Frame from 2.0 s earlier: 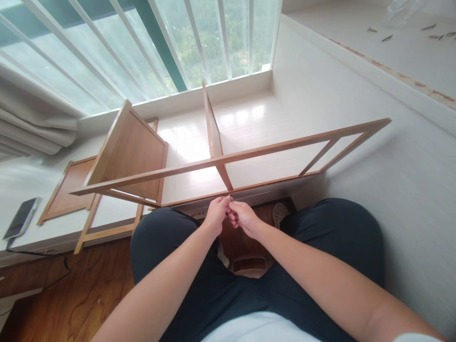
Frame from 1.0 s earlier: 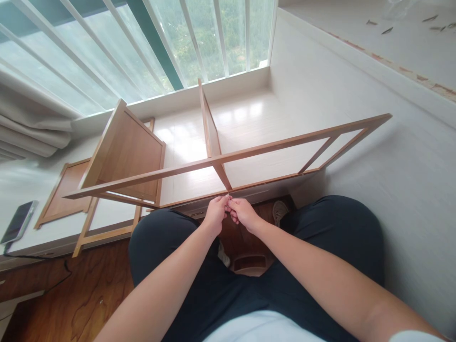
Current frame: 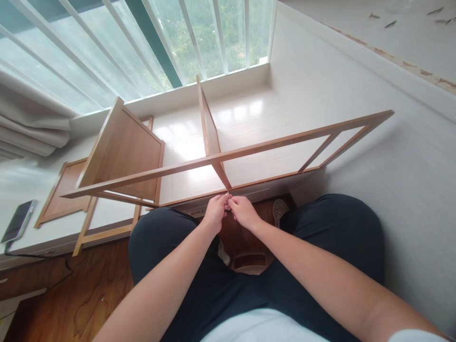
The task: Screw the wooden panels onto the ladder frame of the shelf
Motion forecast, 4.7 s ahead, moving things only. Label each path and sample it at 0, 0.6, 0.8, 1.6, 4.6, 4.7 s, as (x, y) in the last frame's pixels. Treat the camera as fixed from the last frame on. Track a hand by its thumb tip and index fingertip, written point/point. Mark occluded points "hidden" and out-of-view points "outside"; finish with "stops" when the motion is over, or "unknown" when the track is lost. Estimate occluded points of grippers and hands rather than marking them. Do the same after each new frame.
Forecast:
small wooden shelf panel: (69, 191) (69, 191) (69, 191) (69, 191) hidden (65, 215)
metal hex key: (229, 198) (227, 199) (228, 198) (218, 219) hidden hidden
left hand: (231, 194)/(231, 198) (230, 194)/(231, 198) (230, 195)/(232, 198) (225, 188)/(219, 185) unknown
right hand: (226, 200)/(230, 210) (226, 197)/(227, 208) (226, 198)/(227, 208) (220, 224)/(223, 230) unknown

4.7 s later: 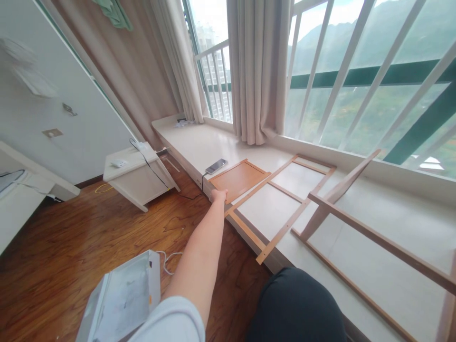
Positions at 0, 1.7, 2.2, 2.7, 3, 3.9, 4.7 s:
small wooden shelf panel: (239, 180) outside hidden hidden hidden hidden hidden

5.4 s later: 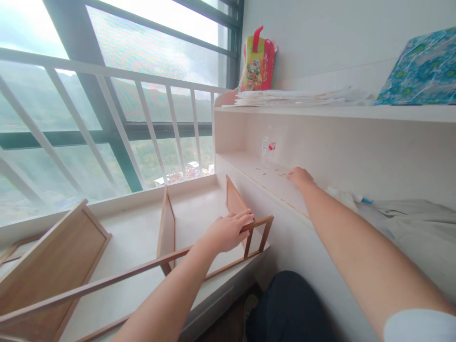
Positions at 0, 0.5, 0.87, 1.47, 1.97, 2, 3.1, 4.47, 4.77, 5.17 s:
small wooden shelf panel: (236, 202) (236, 202) (236, 202) (237, 203) (242, 206) (242, 207) (247, 205) (243, 200) stops
small metal screw: hidden hidden (285, 173) (282, 164) (263, 229) (262, 231) hidden (255, 221) stops
left hand: (248, 232)/(255, 221) (248, 233)/(255, 220) (246, 233)/(255, 220) (245, 234)/(255, 219) (246, 234)/(256, 217) (246, 234)/(256, 217) (249, 231)/(256, 217) (254, 217)/(256, 219) (258, 218)/(259, 220) (261, 220)/(258, 219)
right hand: (288, 177)/(289, 175) (288, 177)/(289, 176) (286, 173)/(288, 173) (276, 169)/(277, 168) (265, 229)/(265, 231) (264, 229)/(264, 232) unknown

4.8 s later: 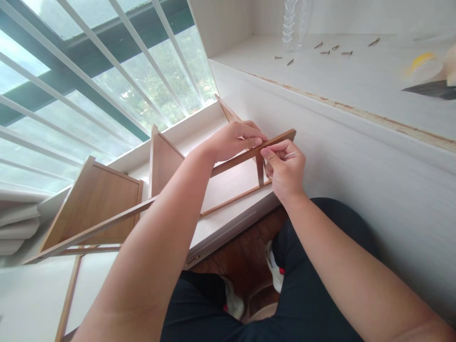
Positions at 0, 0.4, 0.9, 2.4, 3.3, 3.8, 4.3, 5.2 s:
metal hex key: hidden hidden hidden hidden (279, 152) (275, 154) (271, 156) (281, 157)
right hand: (264, 149)/(271, 154) (264, 150)/(270, 153) (268, 149)/(270, 152) (268, 151)/(268, 153) (275, 151)/(281, 153) unknown

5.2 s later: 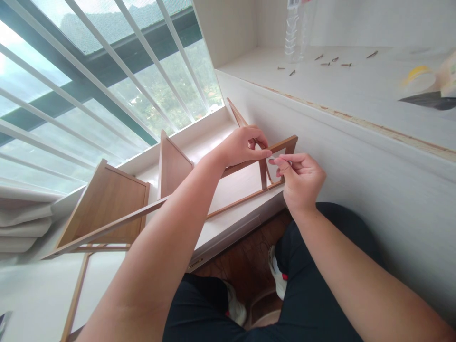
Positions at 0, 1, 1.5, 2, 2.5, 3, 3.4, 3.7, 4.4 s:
metal hex key: (284, 161) (282, 162) (282, 160) (282, 161) (284, 165) (285, 165) (282, 164) (274, 162) (275, 163)
right hand: (277, 158)/(280, 160) (275, 161)/(277, 159) (279, 159)/(275, 154) (279, 160)/(273, 154) (275, 162)/(271, 155) (277, 160)/(274, 153) (278, 158)/(276, 180) (275, 157)/(274, 185) (271, 167)/(272, 188)

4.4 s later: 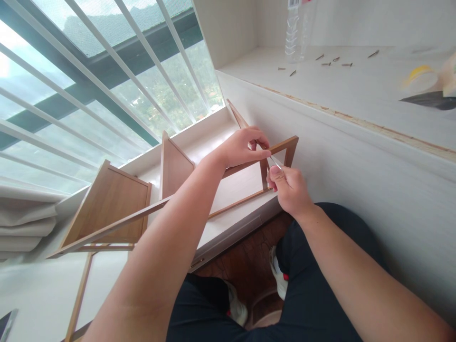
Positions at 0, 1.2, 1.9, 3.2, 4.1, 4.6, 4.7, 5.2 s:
metal hex key: (276, 163) (274, 159) (282, 152) (284, 161) (283, 159) (284, 156) (284, 156) (279, 155)
right hand: (272, 167)/(273, 188) (275, 161)/(275, 177) (280, 158)/(271, 159) (279, 161)/(271, 157) (276, 157)/(275, 158) (280, 155)/(277, 155) (279, 155)/(275, 154) (277, 154)/(269, 157)

